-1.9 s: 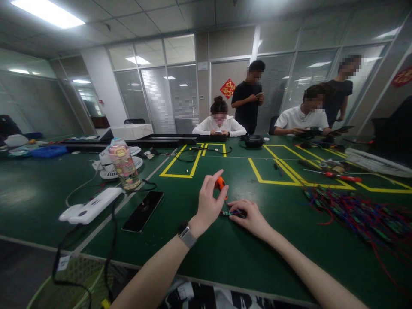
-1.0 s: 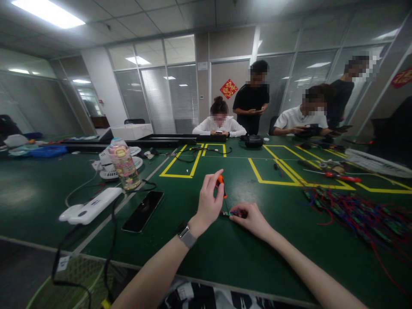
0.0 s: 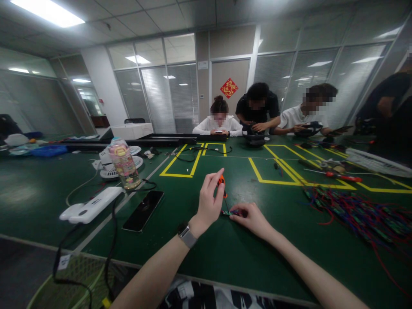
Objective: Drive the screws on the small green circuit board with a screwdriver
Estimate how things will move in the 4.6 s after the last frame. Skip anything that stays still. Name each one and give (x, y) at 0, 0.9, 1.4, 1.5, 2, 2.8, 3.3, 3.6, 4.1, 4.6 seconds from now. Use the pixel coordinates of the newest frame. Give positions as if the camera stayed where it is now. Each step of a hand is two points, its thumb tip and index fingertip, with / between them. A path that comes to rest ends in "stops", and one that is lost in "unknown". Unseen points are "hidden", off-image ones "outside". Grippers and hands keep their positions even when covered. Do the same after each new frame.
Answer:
left hand: (222, 183)/(225, 171) (222, 183)/(226, 171) (227, 187)/(227, 176) (226, 188)/(228, 176) (222, 184)/(225, 171) (222, 183)/(226, 171) (227, 186)/(226, 176) (226, 185)/(227, 175) (228, 186)/(227, 178) (228, 187)/(230, 178)

